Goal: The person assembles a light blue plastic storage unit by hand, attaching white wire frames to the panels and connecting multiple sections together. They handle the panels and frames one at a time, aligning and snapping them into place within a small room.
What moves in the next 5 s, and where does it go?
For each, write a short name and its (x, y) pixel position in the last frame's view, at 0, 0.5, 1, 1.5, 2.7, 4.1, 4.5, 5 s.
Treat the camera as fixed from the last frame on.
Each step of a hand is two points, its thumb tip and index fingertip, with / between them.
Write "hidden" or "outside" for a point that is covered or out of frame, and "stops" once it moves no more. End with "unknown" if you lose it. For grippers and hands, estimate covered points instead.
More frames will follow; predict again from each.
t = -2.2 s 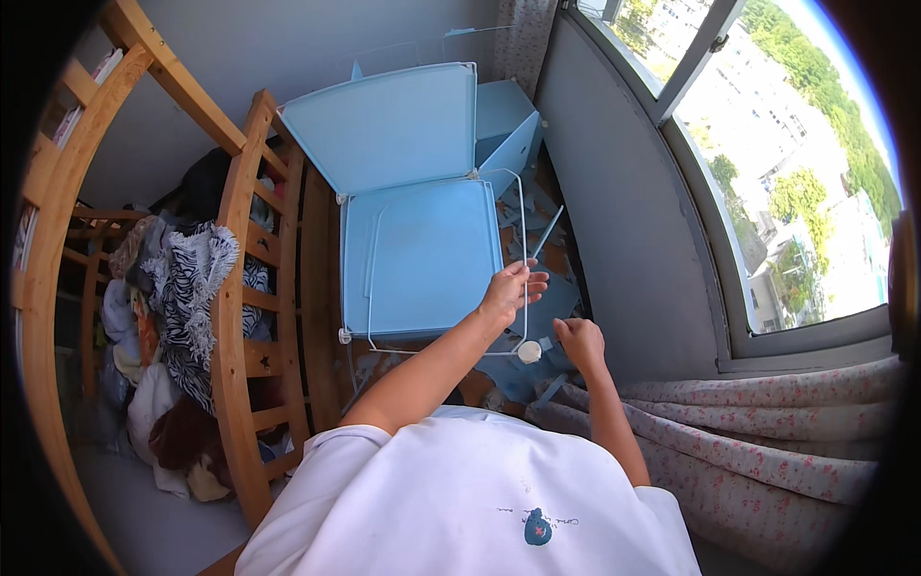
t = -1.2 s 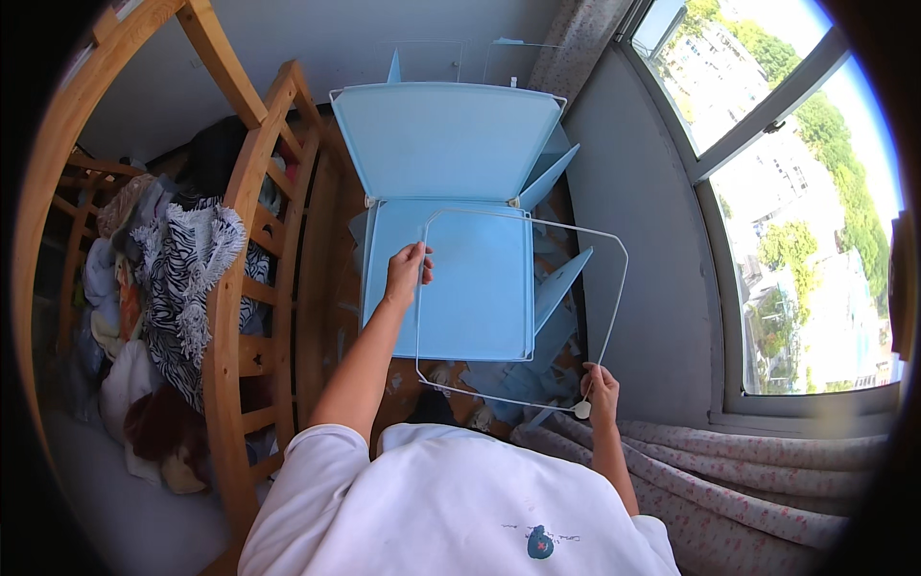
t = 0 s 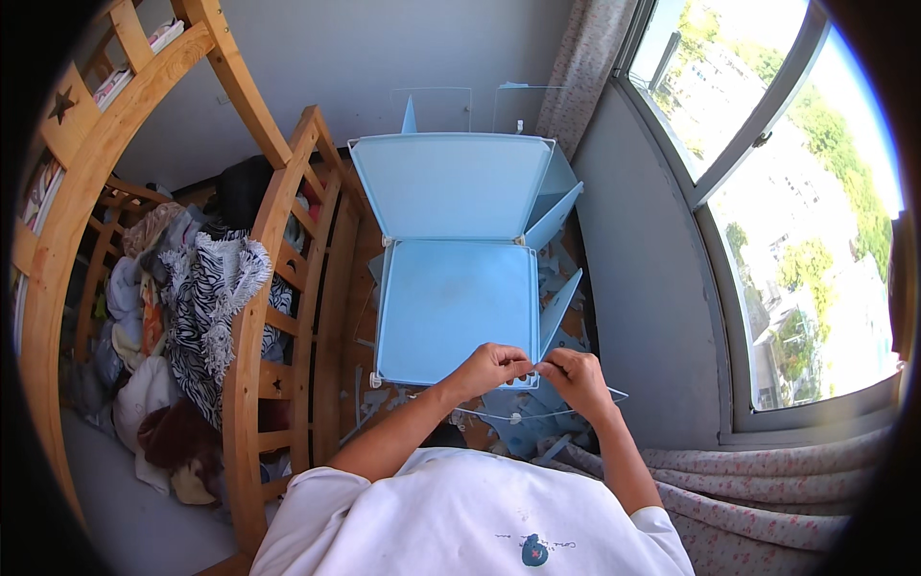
white wire frame with round connector: (535, 395) (509, 410) (540, 432) (544, 425) (600, 428) (633, 393) (632, 355) (580, 327)
left hand: (530, 366)/(530, 374) (533, 352)/(528, 357) (572, 405)/(566, 404) (547, 383)/(541, 389) (530, 388)/(526, 366) (442, 318)/(437, 294) (406, 277)/(380, 268) (406, 278)/(389, 266)
right hand: (541, 368)/(551, 369) (546, 386)/(557, 394) (583, 407)/(590, 417) (590, 418)/(598, 424) (662, 438)/(658, 448) (739, 445)/(723, 457) (781, 404)/(765, 424) (743, 352)/(726, 367)

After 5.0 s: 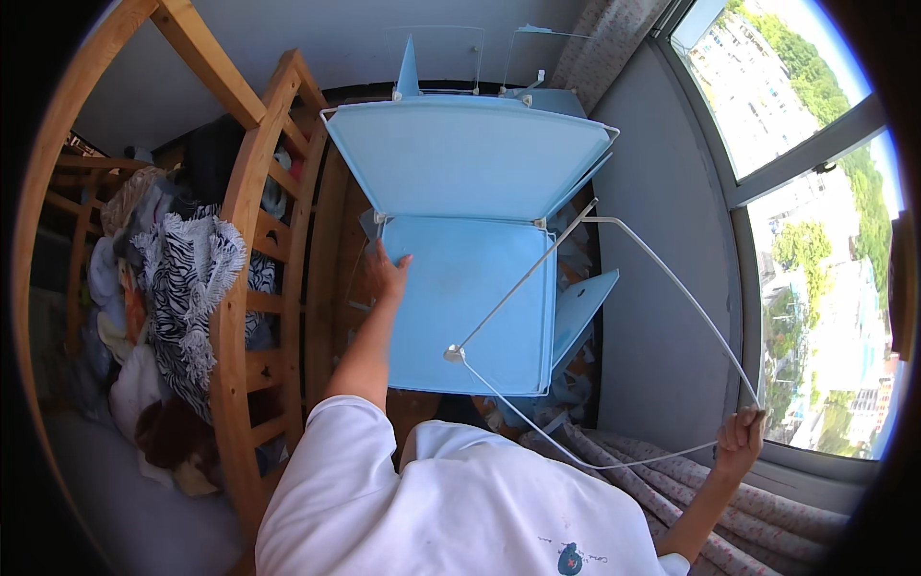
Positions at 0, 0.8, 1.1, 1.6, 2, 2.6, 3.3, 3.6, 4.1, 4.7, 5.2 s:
white wire frame with round connector: (604, 346) (526, 341) (504, 344) (477, 327) (454, 327) (449, 325) (454, 327) (453, 318) (467, 307) (463, 309) (509, 327)
loose light blue square panels: (469, 302) (477, 310) (475, 313) (475, 313) (477, 313) (475, 314) (465, 306) (465, 306) (467, 307) (464, 306) (510, 323)
left hand: (402, 258)/(382, 243) (407, 264)/(403, 249) (401, 256)/(382, 231) (401, 271)/(375, 258) (411, 264)/(393, 230) (408, 254)/(384, 230) (371, 282)/(368, 277) (358, 290)/(358, 291) (378, 317)/(377, 319) (383, 315)/(370, 312) (433, 302)/(430, 300)
right hand: (765, 411)/(747, 424) (641, 362)/(629, 364) (616, 367)/(605, 366) (580, 351)/(577, 346) (549, 356)/(555, 350) (552, 355)/(557, 349) (556, 321)/(555, 311) (557, 292)/(558, 284) (550, 312)/(557, 299) (547, 318)/(557, 307) (595, 335)/(592, 333)

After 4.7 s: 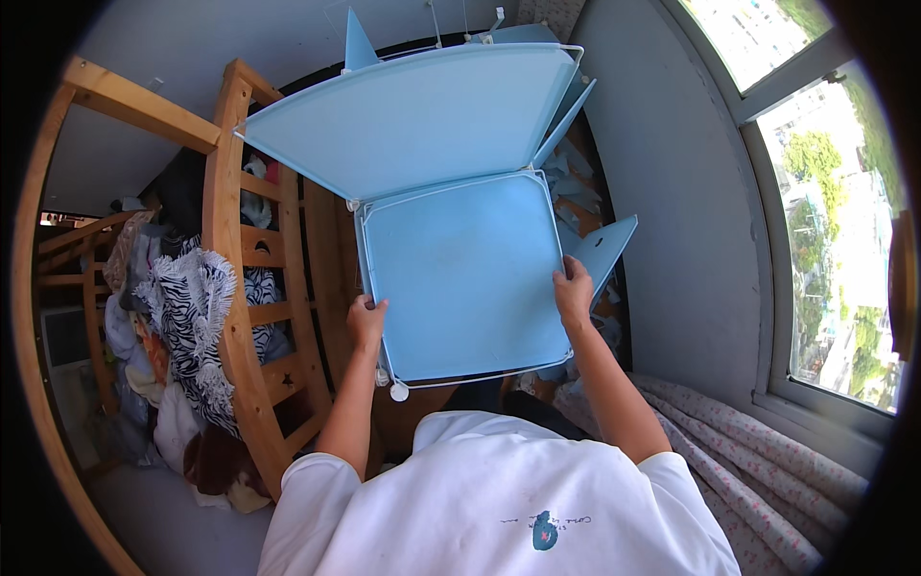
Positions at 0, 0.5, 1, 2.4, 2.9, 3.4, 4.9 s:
white wire frame with round connector: (463, 279) (514, 291) (611, 300) (519, 292) (542, 290) (465, 281) (478, 273)
loose light blue square panels: (463, 276) (514, 288) (613, 300) (518, 288) (541, 286) (465, 278) (478, 268)
left hand: (383, 300)/(371, 300) (424, 282)/(422, 280) (594, 265)/(593, 262) (464, 276)/(460, 255) (474, 278)/(482, 279) (367, 296)/(374, 301) (391, 336)/(390, 315)
right hand: (555, 274)/(565, 259) (611, 284)/(608, 281) (647, 334)/(638, 335) (596, 296)/(590, 305) (631, 294)/(627, 293) (555, 272)/(560, 252) (561, 333)/(556, 326)

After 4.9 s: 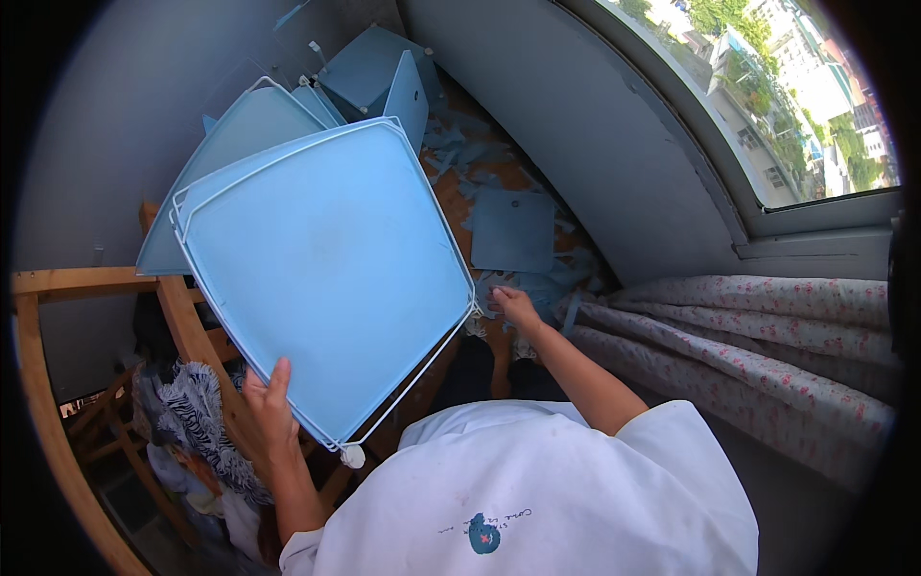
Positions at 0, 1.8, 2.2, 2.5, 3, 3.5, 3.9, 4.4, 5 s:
white wire frame with round connector: (322, 281) (362, 304) (368, 292) (368, 295) (366, 298) (392, 282) stops
loose light blue square panels: (322, 276) (360, 301) (367, 290) (369, 293) (370, 294) (400, 274) stops
light blue door panel with sticker: (463, 206) (463, 206) (483, 216) (441, 236) (461, 223) (459, 220) (468, 215) (493, 202) (475, 209)
left hand: (280, 360)/(278, 345) (302, 351)/(308, 344) (317, 350)/(307, 346) (315, 353)/(305, 347) (308, 356)/(300, 352) (344, 316)/(321, 289) (406, 294)/(394, 265) stops
right hand: (493, 290)/(490, 285) (466, 290)/(464, 272) (469, 272)/(489, 255) (437, 278)/(446, 263) (449, 272)/(440, 272) (443, 280)/(445, 275) (447, 277)/(450, 263) (465, 277)/(470, 255) (448, 278)/(456, 265)

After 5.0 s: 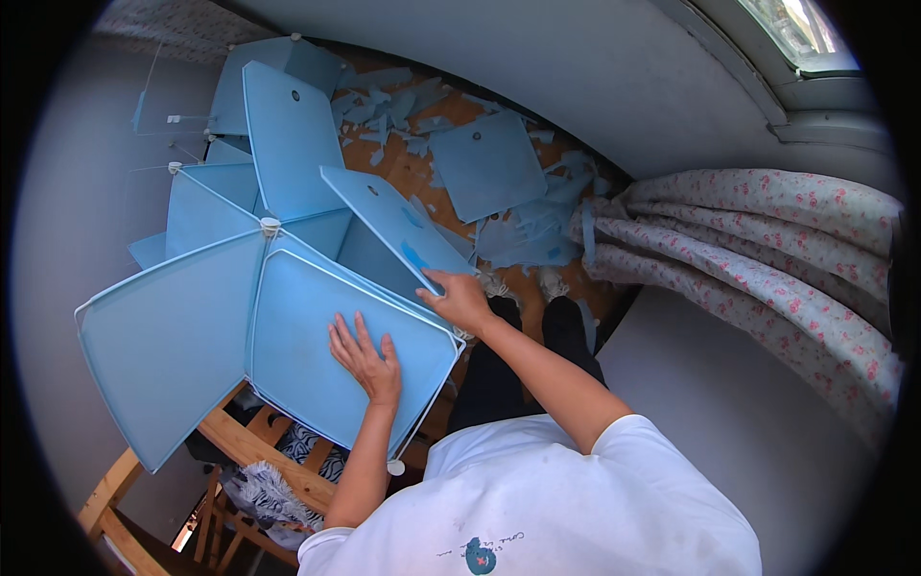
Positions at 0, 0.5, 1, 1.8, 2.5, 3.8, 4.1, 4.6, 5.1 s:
white wire frame with round connector: (353, 351) (353, 351) (353, 351) (340, 353) (340, 356) (335, 365) stops
loose light blue square panels: (353, 350) (353, 350) (353, 350) (336, 355) (334, 359) (328, 368) stops
light blue plastic storage unit: (262, 265) (262, 265) (262, 265) (268, 284) (274, 285) (274, 291) (280, 293) (284, 291) (289, 289)
light blue door panel with sticker: (396, 226) (397, 227) (388, 263) (334, 267) (325, 292) (325, 292) hidden hidden hidden
left hand: (382, 336)/(357, 314) (386, 329)/(350, 306) (401, 314)/(394, 305) (321, 416)/(328, 410) (315, 407)/(319, 401) (290, 400)/(289, 394) (269, 382)/(272, 375) (267, 376)/(260, 366) (271, 372)/(264, 363)
right hand: (421, 295)/(426, 271) (420, 297)/(429, 277) (410, 345)/(413, 312) (393, 313)/(405, 279) (398, 305)/(406, 283) (397, 320)/(408, 309) (383, 304)/(398, 299) (384, 303)/(401, 300) (390, 302)/(408, 300)

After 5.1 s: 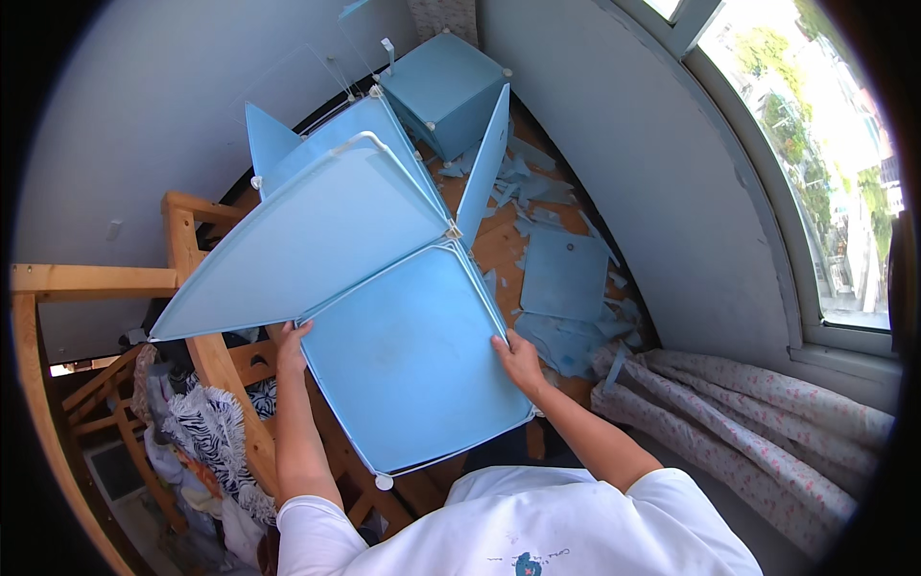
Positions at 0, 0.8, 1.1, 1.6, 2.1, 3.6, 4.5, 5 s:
white wire frame with round connector: (417, 360) (424, 363) (420, 374) (469, 376) (426, 396) (409, 392) (417, 386) (428, 367)
loose light blue square panels: (417, 359) (424, 361) (420, 373) (470, 374) (426, 396) (409, 392) (417, 386) (428, 367)
light blue plastic storage unit: (386, 266) (395, 254) (398, 247) (457, 267) (400, 293) (389, 287) (370, 302) (367, 284)
left hand: (308, 322)/(302, 310) (297, 320)/(300, 312) (273, 300)/(277, 294) (354, 308)/(351, 302) (293, 358)/(294, 349) (275, 347)/(274, 339) (317, 360)/(287, 359) outside
right hand: (495, 338)/(503, 345) (509, 333)/(515, 345) (523, 338)/(520, 351) (553, 339)/(547, 347) (503, 374)/(506, 379) (486, 379)/(491, 387) (502, 348)/(498, 351) (499, 325)/(500, 326)

